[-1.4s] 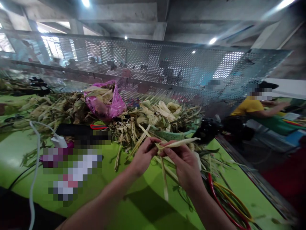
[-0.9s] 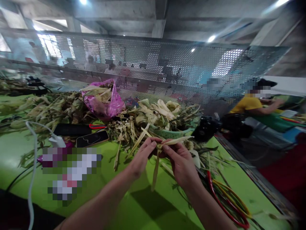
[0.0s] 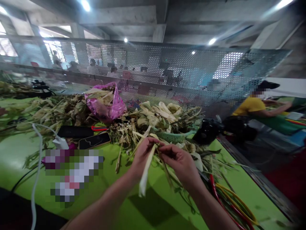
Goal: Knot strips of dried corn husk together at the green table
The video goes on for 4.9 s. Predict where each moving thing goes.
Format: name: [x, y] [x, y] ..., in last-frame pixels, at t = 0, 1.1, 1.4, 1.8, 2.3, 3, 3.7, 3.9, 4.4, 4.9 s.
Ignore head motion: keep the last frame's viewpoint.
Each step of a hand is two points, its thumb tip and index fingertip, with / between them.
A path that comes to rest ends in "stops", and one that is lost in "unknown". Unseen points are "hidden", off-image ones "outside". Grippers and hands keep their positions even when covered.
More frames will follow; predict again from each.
knotted corn husk strips: [155, 146] [159, 151] [158, 152] [160, 150] [159, 150] [157, 147] [161, 149] stops
left hand: [159, 148]/[158, 143] [160, 150]/[162, 147] [159, 149]/[160, 146] [158, 148]/[162, 145] [159, 146]/[158, 145] [159, 145]/[152, 131] [165, 150]/[162, 148] [164, 152]/[163, 149] [163, 151]/[159, 150] [159, 152]/[157, 151]
right hand: [160, 154]/[160, 150] [164, 158]/[160, 154] [163, 158]/[161, 156] [164, 150]/[164, 151] [169, 147]/[175, 140] [162, 154]/[158, 151] [164, 148]/[165, 148] [165, 147]/[167, 143] [168, 147]/[170, 145] [166, 150]/[172, 145]

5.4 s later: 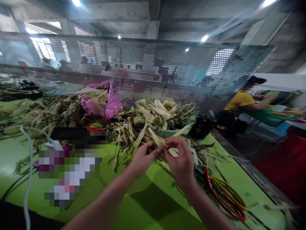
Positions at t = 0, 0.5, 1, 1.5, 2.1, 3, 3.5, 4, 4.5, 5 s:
knotted corn husk strips: [162, 146] [158, 142] [158, 145] [158, 151] [159, 154] [159, 147] stops
left hand: [162, 149]/[161, 152] [158, 143]/[160, 144] [159, 150]/[158, 152] [161, 158]/[158, 155] [151, 157]/[160, 153] [154, 147]/[155, 146] [155, 143]/[154, 144] [156, 144]/[154, 145] [155, 143]/[155, 144] [154, 146]/[156, 145]
right hand: [165, 147]/[166, 144] [164, 142]/[166, 141] [164, 144]/[161, 142] [165, 149]/[165, 154] [167, 151]/[167, 156] [168, 146]/[166, 149] [167, 143]/[165, 144] [168, 143]/[166, 143] [167, 143]/[165, 143] [166, 144]/[164, 145]

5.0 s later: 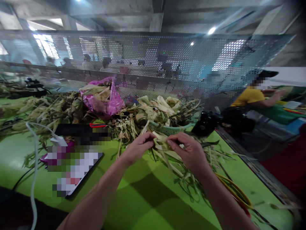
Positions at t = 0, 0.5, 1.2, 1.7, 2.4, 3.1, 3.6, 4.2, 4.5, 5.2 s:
left hand: [157, 142]/[159, 141] [156, 144]/[158, 143] [156, 148]/[159, 145] [160, 147]/[159, 144] [159, 144]/[156, 144] [155, 145]/[156, 145] [157, 149]/[154, 150] [157, 149]/[157, 142] [158, 142]/[162, 144] [159, 146]/[165, 144]
right hand: [169, 141]/[167, 142] [169, 143]/[167, 144] [168, 142]/[168, 142] [165, 144]/[162, 141] [165, 138]/[166, 140] [163, 139]/[159, 142] [167, 138]/[167, 138] [164, 139]/[163, 138] [165, 139]/[165, 132] [169, 142]/[167, 137]

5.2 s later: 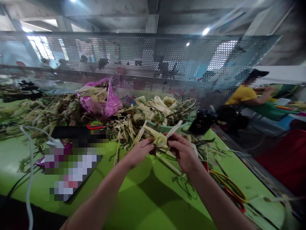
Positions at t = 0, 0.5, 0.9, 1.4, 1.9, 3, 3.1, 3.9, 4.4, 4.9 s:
knotted corn husk strips: [161, 141] [158, 141] [159, 141] [161, 146] [145, 135] [151, 136] [151, 136] [148, 136] [148, 136] [154, 140]
left hand: [156, 145]/[162, 144] [162, 144]/[162, 135] [158, 143]/[161, 139] [167, 158]/[166, 160] [148, 133]/[150, 132] [157, 140]/[157, 139] [157, 140]/[156, 140] [153, 137]/[153, 139] [149, 134]/[149, 135] [153, 138]/[153, 142]
right hand: [166, 141]/[165, 136] [164, 140]/[162, 139] [168, 137]/[171, 129] [162, 142]/[161, 144] [159, 145]/[158, 144] [156, 150]/[156, 152] [156, 151]/[157, 153] [155, 154]/[156, 157] [155, 146]/[155, 144] [161, 141]/[162, 144]

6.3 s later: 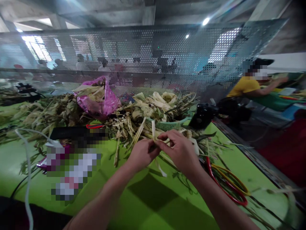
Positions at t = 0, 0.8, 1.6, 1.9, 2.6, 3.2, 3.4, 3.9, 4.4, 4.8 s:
knotted corn husk strips: [155, 141] [157, 140] [155, 135] [150, 132] [147, 133] [159, 139] [159, 139] [155, 142] [163, 146] [153, 138]
left hand: [161, 148]/[159, 152] [159, 140]/[163, 148] [153, 135]/[156, 135] [151, 134]/[151, 130] [150, 134]/[146, 130] [159, 146]/[160, 146] [160, 142]/[162, 146] [164, 152]/[162, 152] [173, 163]/[167, 165] [152, 135]/[155, 136]
right hand: [160, 140]/[161, 138] [163, 135]/[159, 129] [164, 134]/[162, 132] [157, 141]/[159, 142] [150, 151]/[155, 156] [162, 134]/[162, 137] [162, 134]/[164, 138] [159, 140]/[159, 140] [160, 138]/[162, 140] [166, 135]/[166, 137]

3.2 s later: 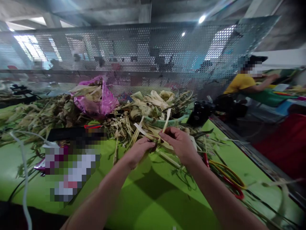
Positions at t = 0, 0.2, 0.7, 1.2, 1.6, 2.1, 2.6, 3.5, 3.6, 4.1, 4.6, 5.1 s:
knotted corn husk strips: [157, 137] [158, 138] [153, 140] [161, 144] [151, 136] [150, 137] [158, 139] [149, 133] [149, 133] [149, 132] [153, 136] [157, 138]
left hand: [157, 144]/[159, 144] [158, 140]/[160, 144] [163, 150]/[161, 150] [171, 160]/[166, 163] [150, 133]/[154, 135] [151, 133]/[153, 134] [161, 141]/[164, 138] [152, 135]/[154, 132] [152, 135]/[154, 132] [148, 132]/[152, 131] [153, 136]/[156, 137] [159, 143]/[162, 139]
right hand: [160, 132]/[161, 135] [160, 132]/[162, 136] [158, 138]/[157, 138] [158, 136]/[160, 138] [163, 133]/[164, 135] [156, 138]/[157, 141] [159, 133]/[162, 137] [152, 144]/[154, 149] [152, 145]/[152, 149] [156, 137]/[157, 137] [157, 136]/[156, 134] [158, 134]/[159, 135]

